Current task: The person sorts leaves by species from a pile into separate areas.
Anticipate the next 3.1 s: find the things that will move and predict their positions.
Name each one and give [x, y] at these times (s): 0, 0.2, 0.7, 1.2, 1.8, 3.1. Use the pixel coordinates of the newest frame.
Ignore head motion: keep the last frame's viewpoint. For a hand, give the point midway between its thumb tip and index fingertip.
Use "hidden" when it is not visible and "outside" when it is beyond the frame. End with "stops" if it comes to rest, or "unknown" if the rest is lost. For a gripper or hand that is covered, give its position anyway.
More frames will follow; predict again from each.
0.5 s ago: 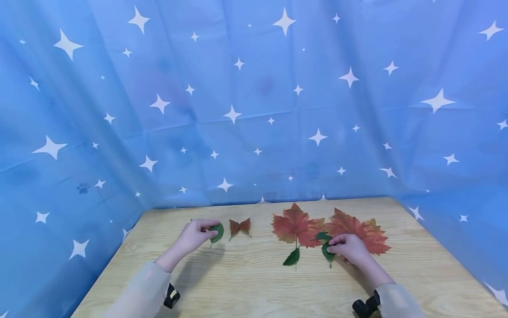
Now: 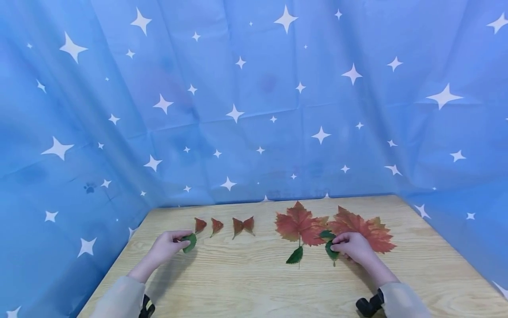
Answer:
oval green leaf: [190, 242] [182, 243] [173, 252] [168, 256] stops
oval green leaf: [332, 250] [332, 250] [332, 250] [331, 249] [330, 250] [271, 234]
left hand: [200, 237] [193, 238] [183, 247] [180, 253] stops
right hand: [342, 247] [342, 247] [342, 246] [341, 246] [341, 245] [282, 231]

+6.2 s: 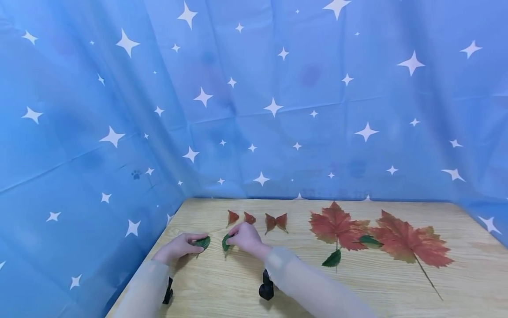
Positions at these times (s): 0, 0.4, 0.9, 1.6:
left hand: [215, 243] [215, 242] [215, 242] [207, 232]

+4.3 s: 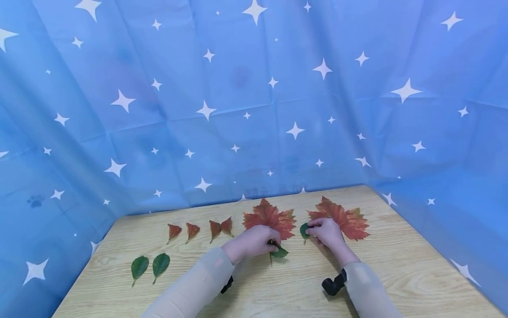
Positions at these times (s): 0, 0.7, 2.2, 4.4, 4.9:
narrow green leaf: [278, 251] [273, 239] [268, 237] [183, 258] [186, 259]
left hand: [288, 251] [287, 241] [278, 240] [197, 259] [199, 260]

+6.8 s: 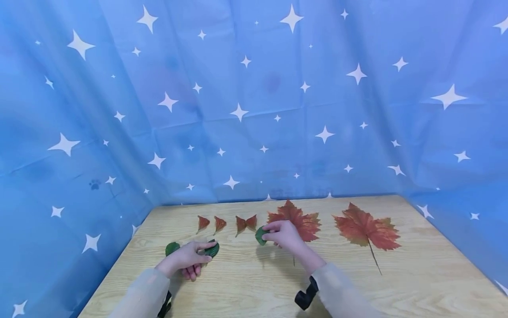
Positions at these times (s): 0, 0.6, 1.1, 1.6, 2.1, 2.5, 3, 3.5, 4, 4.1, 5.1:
small green leaf: [261, 235] [234, 246] [230, 249] stops
left hand: [224, 250] [224, 250] [224, 251] [224, 251] [224, 246] [227, 236] [255, 236] [289, 247] [304, 248] stops
right hand: [271, 233] [244, 244] [238, 247] stops

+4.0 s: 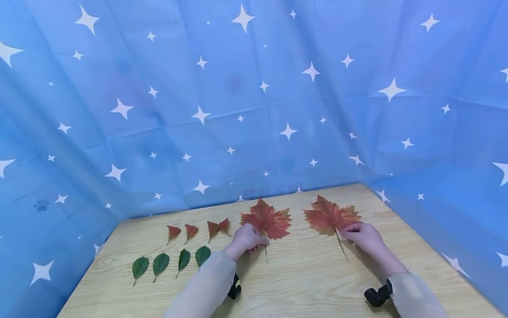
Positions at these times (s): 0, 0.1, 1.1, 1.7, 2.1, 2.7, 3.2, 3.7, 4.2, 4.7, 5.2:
large red maple leaf: [265, 220] [265, 220] [264, 222] [265, 223] [265, 222] [265, 224] [266, 224] [268, 225] [267, 219] [265, 214] [265, 241]
left hand: [274, 245] [275, 244] [273, 242] [269, 238] [272, 240] [270, 238] [270, 240] [277, 243] [278, 234] [277, 235] [276, 259]

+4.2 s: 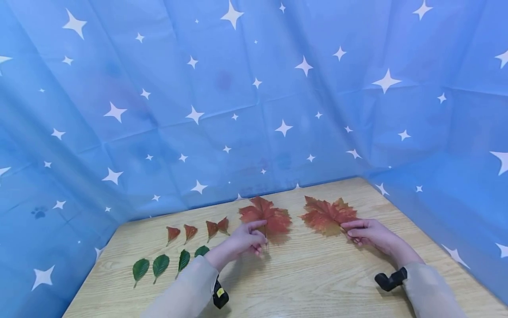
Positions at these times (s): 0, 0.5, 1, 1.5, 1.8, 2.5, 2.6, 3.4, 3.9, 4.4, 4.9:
large red maple leaf: [265, 216] [262, 212] [263, 239] [267, 241] stops
left hand: [276, 231] [274, 233] [274, 256] [278, 262] [280, 265] [281, 266] [281, 266] [278, 242] [284, 257] [283, 257] unknown

